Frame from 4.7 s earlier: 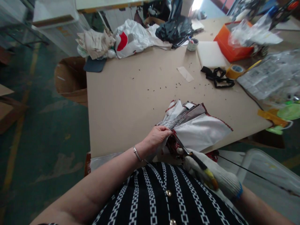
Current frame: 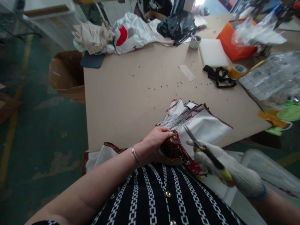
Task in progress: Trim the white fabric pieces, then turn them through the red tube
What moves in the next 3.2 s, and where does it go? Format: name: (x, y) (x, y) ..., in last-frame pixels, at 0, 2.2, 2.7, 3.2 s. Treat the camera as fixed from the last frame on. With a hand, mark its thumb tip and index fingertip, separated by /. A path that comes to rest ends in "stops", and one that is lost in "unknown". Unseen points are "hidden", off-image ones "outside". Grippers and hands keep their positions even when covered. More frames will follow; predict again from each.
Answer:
yellow and black scissors: (207, 153) hidden hidden (193, 154)
white fabric pieces with red trim: (190, 127) (191, 135) (188, 129) (189, 125)
left hand: (175, 135)/(174, 138) (163, 157)/(162, 165) (175, 135)/(175, 138) (174, 133)/(174, 135)

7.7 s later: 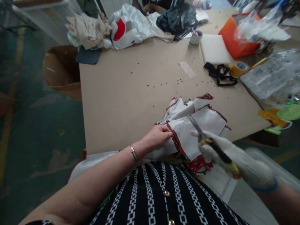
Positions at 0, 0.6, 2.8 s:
yellow and black scissors: (212, 144) (195, 156) hidden
right hand: (196, 154)/(189, 143) (185, 161)/(179, 156) unknown

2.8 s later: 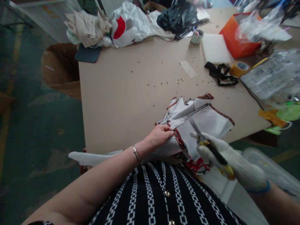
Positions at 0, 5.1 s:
white fabric pieces with red trim: (188, 128) (197, 140)
left hand: (174, 134)/(175, 137) (180, 150)/(178, 157)

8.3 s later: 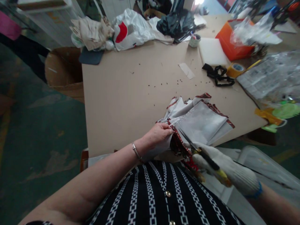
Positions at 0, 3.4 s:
yellow and black scissors: (204, 155) (199, 144)
left hand: (173, 133)/(172, 137) (181, 125)/(179, 127)
right hand: (192, 157)/(186, 147) (188, 146)/(187, 147)

